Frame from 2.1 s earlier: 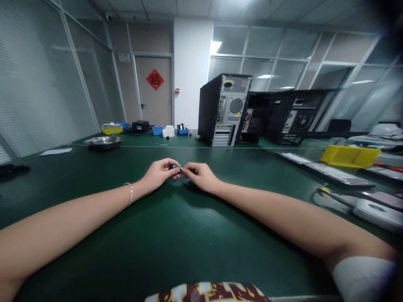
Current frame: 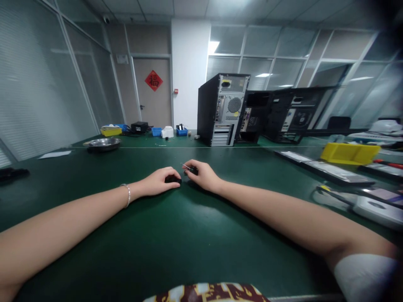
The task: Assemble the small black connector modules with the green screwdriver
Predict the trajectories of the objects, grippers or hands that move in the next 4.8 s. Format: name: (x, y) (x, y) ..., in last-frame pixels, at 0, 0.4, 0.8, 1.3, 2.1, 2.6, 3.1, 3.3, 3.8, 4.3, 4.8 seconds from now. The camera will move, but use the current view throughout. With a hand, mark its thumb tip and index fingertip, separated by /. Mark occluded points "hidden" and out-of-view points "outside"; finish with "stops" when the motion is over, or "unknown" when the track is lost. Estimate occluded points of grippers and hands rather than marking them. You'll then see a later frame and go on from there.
small black connector module with green circuit board: (173, 179) (177, 170) (180, 175) (179, 175) (178, 174) (176, 171) (177, 175) (177, 175) (175, 170) (173, 164) (174, 167)
left hand: (181, 185)/(181, 181) (179, 170)/(178, 169) (180, 175)/(183, 171) (180, 175)/(181, 168) (182, 179)/(183, 166) (180, 174)/(181, 167) (180, 177)/(180, 171) (180, 178)/(181, 172) (179, 172)/(180, 166) (176, 165)/(175, 160) (179, 168)/(177, 164)
right hand: (186, 171)/(183, 169) (185, 169)/(184, 169) (183, 170)/(182, 171) (181, 173)/(181, 173) (179, 173)/(180, 167) (180, 172)/(180, 167) (181, 178)/(180, 171) (181, 179)/(181, 172) (179, 172)/(181, 170) (183, 169)/(179, 164) (182, 171)/(177, 167)

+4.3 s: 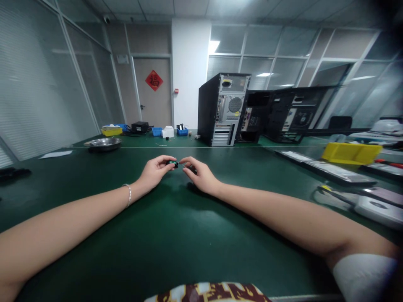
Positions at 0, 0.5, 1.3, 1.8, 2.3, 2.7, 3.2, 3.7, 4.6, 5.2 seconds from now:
small black connector module with green circuit board: (173, 164) (174, 166) (177, 168) (177, 170) (172, 164) (175, 166) (177, 167) (172, 176) (179, 179) (179, 176)
left hand: (177, 164)/(176, 160) (179, 168)/(178, 164) (178, 166)/(180, 164) (179, 173)/(180, 165) (176, 166)/(173, 160) (178, 166)/(177, 162) (179, 166)/(178, 162) (182, 179)/(183, 177) stops
right hand: (184, 169)/(180, 164) (183, 171)/(178, 167) (182, 170)/(179, 170) (182, 169)/(179, 168) (183, 171)/(179, 171) (184, 171)/(180, 171) (182, 170)/(181, 173) (184, 166)/(183, 168) (188, 175)/(184, 172) (183, 176)/(175, 175)

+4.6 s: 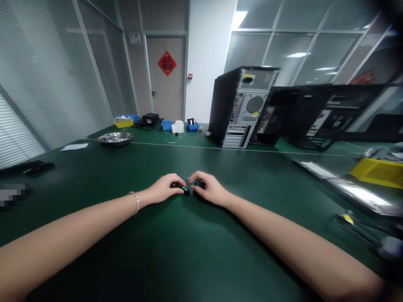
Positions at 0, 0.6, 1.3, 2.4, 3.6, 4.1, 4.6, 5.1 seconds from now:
small black connector module with green circuit board: (184, 189) (184, 187) (181, 186) (185, 181) (178, 181) stops
left hand: (184, 191)/(187, 188) (184, 189)/(186, 187) (183, 182)/(183, 177) (185, 185)/(188, 179) (182, 182)/(185, 178) (181, 181)/(185, 181) (182, 185)/(187, 183) (183, 187)/(187, 185)
right hand: (194, 187)/(189, 184) (189, 188)/(180, 186) (185, 187)/(184, 186) (188, 179)/(190, 184) (190, 179)/(189, 181) (189, 183)/(185, 179) (191, 186)/(181, 181) (193, 188)/(181, 180)

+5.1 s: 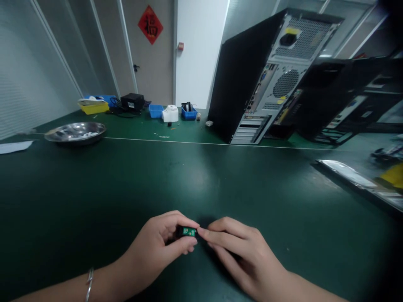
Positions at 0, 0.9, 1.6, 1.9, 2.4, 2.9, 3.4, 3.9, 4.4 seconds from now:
small black connector module with green circuit board: (188, 232) (193, 228) (191, 230) (192, 234) (191, 228) (193, 253) (191, 250) (196, 250) (203, 237)
green and black screwdriver: (227, 252) (226, 249) (230, 248) (231, 249) (230, 242) (229, 238) (221, 241) (216, 245) (233, 241)
left hand: (196, 240)/(202, 233) (195, 233)/(203, 218) (193, 232)/(194, 225) (197, 239)/(197, 230) (193, 226)/(194, 221) (195, 241)/(207, 242) (196, 260)/(193, 248) (190, 256)/(197, 243) (206, 252)/(202, 225)
right hand: (215, 244)/(193, 234) (213, 247)/(194, 235) (217, 247)/(198, 233) (218, 246)/(198, 234) (219, 240)/(201, 227) (217, 236)/(201, 224) (210, 251)/(197, 228) (206, 254)/(191, 226) (212, 251)/(210, 218)

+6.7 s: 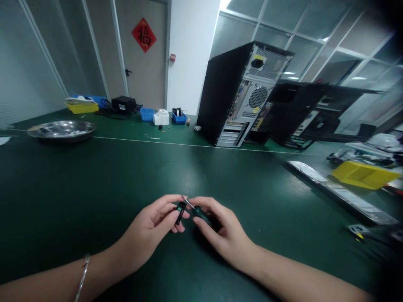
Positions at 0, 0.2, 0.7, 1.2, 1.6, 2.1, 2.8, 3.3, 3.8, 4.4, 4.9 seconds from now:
small black connector module with green circuit board: (180, 212) (177, 207) (170, 211) (170, 219) (170, 219) (169, 214) (174, 214) (173, 214) hidden hidden hidden
green and black screwdriver: (201, 214) (205, 217) (204, 227) (205, 231) (206, 232) (204, 229) (200, 220) (202, 204) (203, 204) (197, 221) (194, 218)
left hand: (183, 210)/(188, 200) (173, 203)/(183, 201) (178, 216)/(184, 210) (177, 225)/(185, 216) (178, 226)/(185, 216) (178, 220)/(184, 209) (176, 213)/(184, 209) (175, 211)/(186, 210) (181, 235)/(196, 228) (181, 252)/(196, 249) (179, 251)/(196, 247)
right hand: (197, 218)/(188, 203) (199, 219)/(189, 208) (198, 229)/(186, 218) (197, 234)/(184, 225) (197, 235)/(184, 225) (197, 231)/(184, 221) (195, 220)/(186, 201) (202, 211)/(197, 198) (201, 209)/(197, 200) (190, 221)/(185, 212) (190, 218)/(185, 211)

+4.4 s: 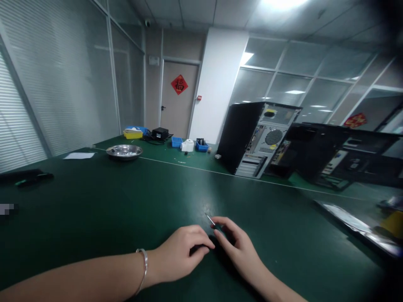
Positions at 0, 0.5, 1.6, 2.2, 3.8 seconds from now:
green and black screwdriver: (219, 229) (217, 227) (219, 224) (226, 224) (211, 242)
left hand: (207, 250)/(218, 251) (205, 250)/(218, 250) (204, 247)/(215, 245) (205, 237)/(213, 240) (205, 250)/(210, 244)
right hand: (214, 229)/(209, 224) (214, 228)/(209, 223) (216, 227)/(210, 218) (223, 226)/(218, 216) (215, 243)/(214, 226)

